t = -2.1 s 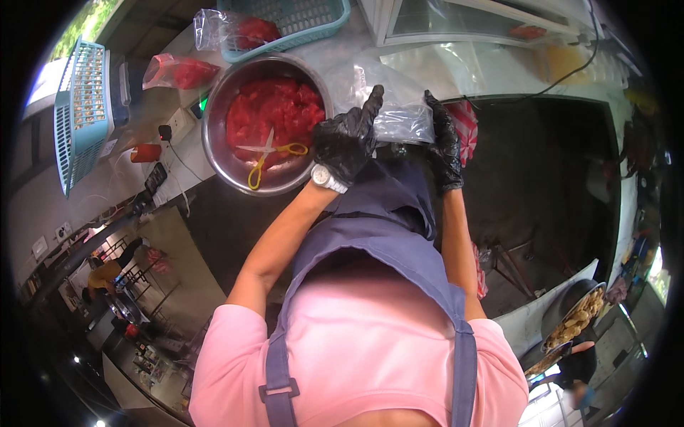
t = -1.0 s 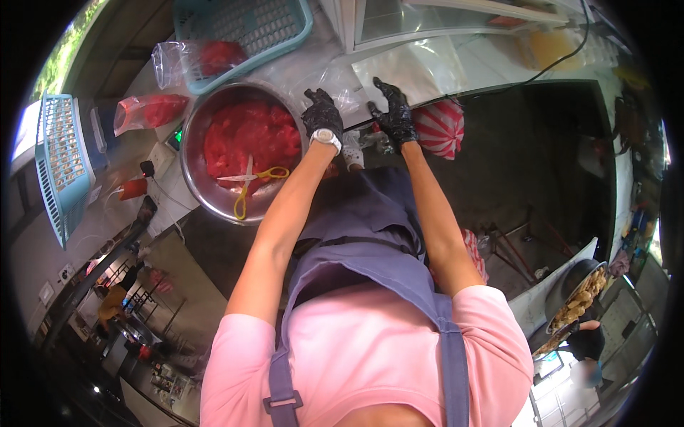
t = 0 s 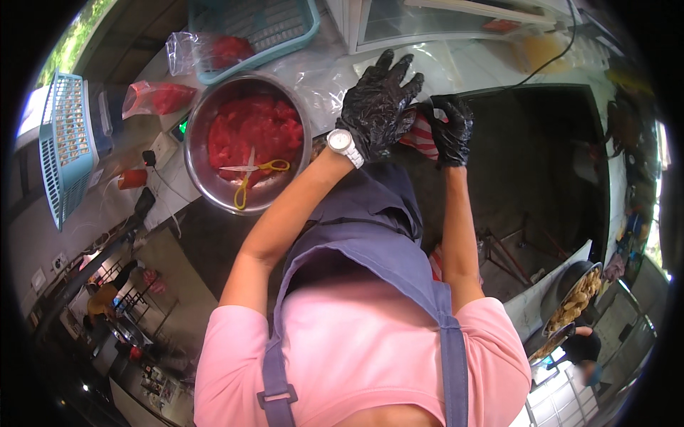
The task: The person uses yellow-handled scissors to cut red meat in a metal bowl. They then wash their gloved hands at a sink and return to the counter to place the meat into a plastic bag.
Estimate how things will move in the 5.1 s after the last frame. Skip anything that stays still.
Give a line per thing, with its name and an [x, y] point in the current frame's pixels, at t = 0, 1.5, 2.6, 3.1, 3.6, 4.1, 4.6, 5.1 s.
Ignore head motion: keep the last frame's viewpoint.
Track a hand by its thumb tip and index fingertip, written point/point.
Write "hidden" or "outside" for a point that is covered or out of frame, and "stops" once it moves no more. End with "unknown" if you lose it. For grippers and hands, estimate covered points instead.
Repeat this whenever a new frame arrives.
clear plastic bag: [427, 91] [403, 151] [426, 180] [409, 172] [428, 152] [437, 137] [365, 126] [320, 83]
left hand: [411, 114]/[416, 79] [415, 164]/[412, 148] [413, 169]/[421, 161] [397, 151]/[400, 133] [404, 161]/[403, 137] [403, 160]/[418, 133] [363, 158]/[361, 137] [345, 117]/[336, 93]
right hand: [426, 110]/[430, 102] [435, 172]/[435, 167] [436, 190]/[434, 178] [422, 184]/[429, 160] [420, 170]/[430, 155] [429, 164]/[459, 145] [404, 132]/[397, 104] [336, 97]/[336, 67]

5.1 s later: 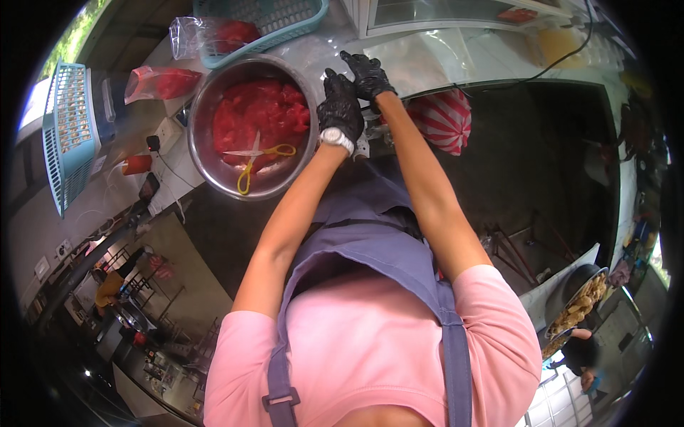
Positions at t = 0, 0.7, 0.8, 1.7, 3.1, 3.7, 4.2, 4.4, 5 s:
clear plastic bag: hidden [404, 64] [402, 63] [453, 128] [464, 131] [455, 130] [437, 158] [435, 163] [452, 131]
left hand: [352, 103]/[343, 78] [353, 110]/[339, 72] [354, 112]/[339, 72] [439, 135]/[443, 123] [437, 133]/[432, 119] [434, 128]/[442, 116] [426, 160]/[437, 158] [425, 155]/[434, 128] [420, 155]/[427, 131]
right hand: [344, 82]/[344, 53] [385, 92]/[395, 81] [387, 90]/[394, 83] [459, 141]/[471, 127] [468, 165]/[474, 158] [460, 171]/[462, 161] [459, 179]/[469, 159] [445, 171]/[445, 154] [452, 156]/[479, 149]

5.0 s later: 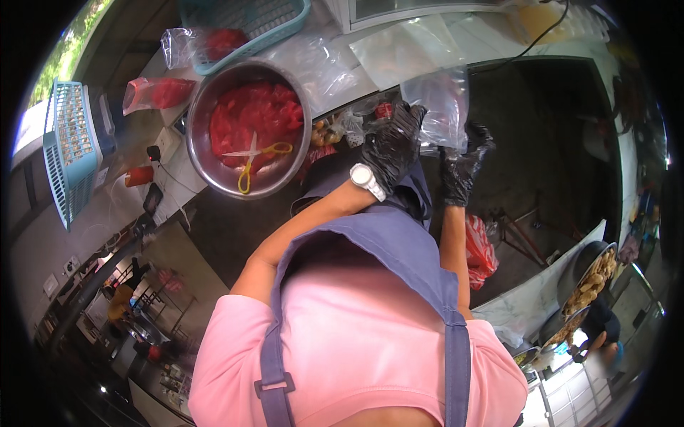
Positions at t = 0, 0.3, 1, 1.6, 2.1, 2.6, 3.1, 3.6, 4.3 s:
clear plastic bag: [438, 107] [426, 94] [332, 74] [323, 59] [321, 68] stops
clear plastic bag: hidden hidden hidden [393, 52] [390, 54] [430, 63] [416, 133] [406, 112] [439, 139]
left hand: [413, 137]/[417, 113] [404, 114]/[411, 89] [339, 106]/[330, 85] [337, 89]/[330, 72] [355, 104]/[343, 66] [415, 92]/[420, 44] [418, 133]/[421, 123] [416, 135]/[417, 119] [408, 135]/[408, 127]
right hand: [444, 134]/[470, 125] [419, 151]/[447, 127] [366, 90]/[358, 58] [380, 83]/[386, 63] [385, 74]/[385, 68] [428, 89]/[448, 76] [440, 138]/[443, 133] [434, 129]/[439, 123] [438, 166]/[446, 152]

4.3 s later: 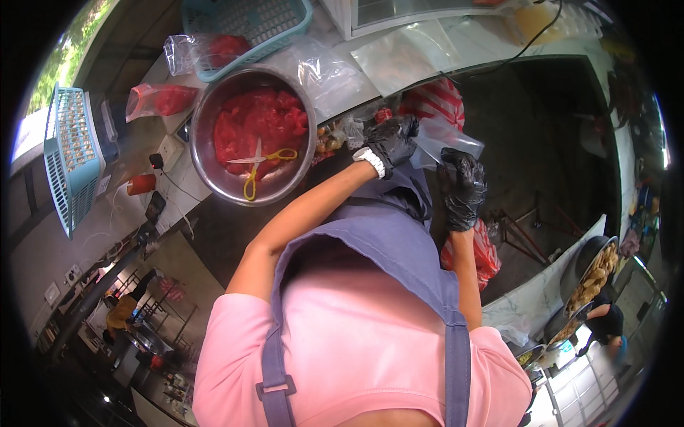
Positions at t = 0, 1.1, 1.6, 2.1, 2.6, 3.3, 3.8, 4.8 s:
clear plastic bag: [444, 142] [457, 125] [434, 134] [445, 123] [442, 128] [436, 106] [356, 79] [326, 60]
left hand: [412, 139]/[412, 130] [428, 131]/[441, 123] [410, 119]/[416, 117] [422, 155]/[413, 118] [414, 142]/[405, 120] [405, 151]/[414, 142] [362, 126]/[350, 101] [341, 90]/[311, 73]
right hand: [443, 169]/[450, 154] [453, 168]/[456, 155] [424, 173]/[436, 146] [429, 167]/[438, 150] [437, 152]/[452, 133] [452, 147]/[468, 122] [391, 95]/[383, 70] [376, 89]/[387, 68]

